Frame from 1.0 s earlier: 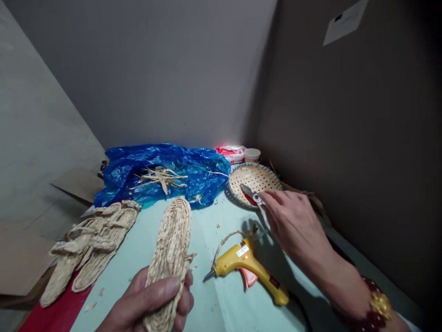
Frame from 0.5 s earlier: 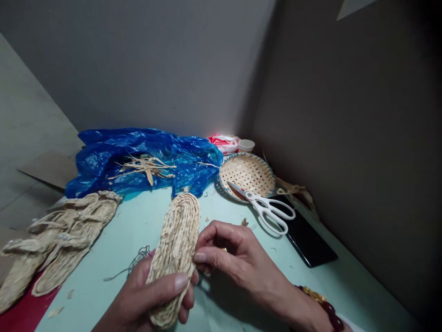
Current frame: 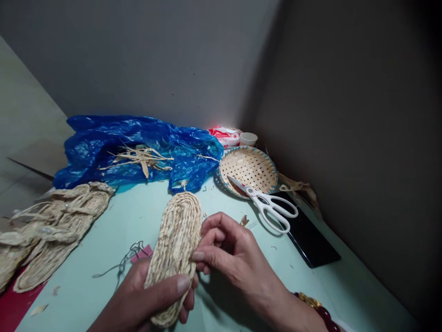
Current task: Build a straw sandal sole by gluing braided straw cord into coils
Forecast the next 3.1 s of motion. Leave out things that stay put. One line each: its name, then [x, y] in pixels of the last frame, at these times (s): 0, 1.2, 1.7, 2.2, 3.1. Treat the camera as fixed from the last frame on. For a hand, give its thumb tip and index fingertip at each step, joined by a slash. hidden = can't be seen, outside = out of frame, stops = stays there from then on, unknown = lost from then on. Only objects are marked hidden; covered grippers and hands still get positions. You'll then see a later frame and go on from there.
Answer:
coiled straw sandal sole: [175, 255] [142, 264] [146, 273] [145, 274] [157, 253]
right hand: [185, 251]/[200, 243] [159, 328]/[180, 315] [170, 320]/[187, 323] [162, 312]/[174, 321] [184, 276]/[193, 276]

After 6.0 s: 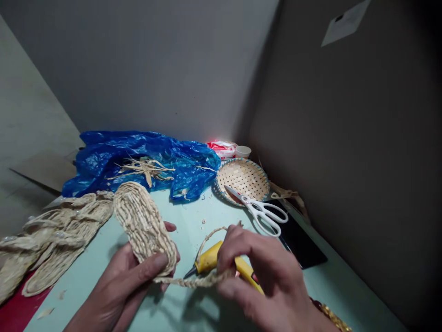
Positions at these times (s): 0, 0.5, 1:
left hand: [168, 247]/[165, 232] [166, 264]/[166, 243] [161, 250]/[165, 236]
right hand: [211, 278]/[219, 284] [237, 271]/[232, 267] [245, 279]/[240, 275]

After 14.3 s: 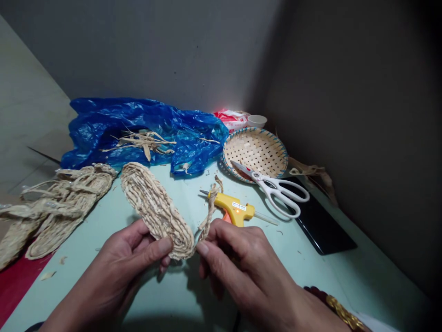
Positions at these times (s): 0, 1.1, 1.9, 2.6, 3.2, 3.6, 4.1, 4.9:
coiled straw sandal sole: [157, 210] [165, 214] [174, 209] [176, 205] [185, 196] [179, 199] [193, 189] [176, 200]
left hand: [182, 244]/[166, 250] [183, 251]/[190, 226] [172, 231]/[188, 239] [190, 264]/[190, 226] [166, 226]/[176, 224] [178, 235]/[177, 252] [138, 211]/[155, 208] [191, 251]/[177, 233]
right hand: [200, 242]/[206, 272] [195, 249]/[203, 280] [183, 242]/[196, 262] [181, 252]/[196, 272] [191, 233]/[201, 250] [184, 240]/[196, 255] [197, 225]/[206, 245] [183, 248]/[199, 264]

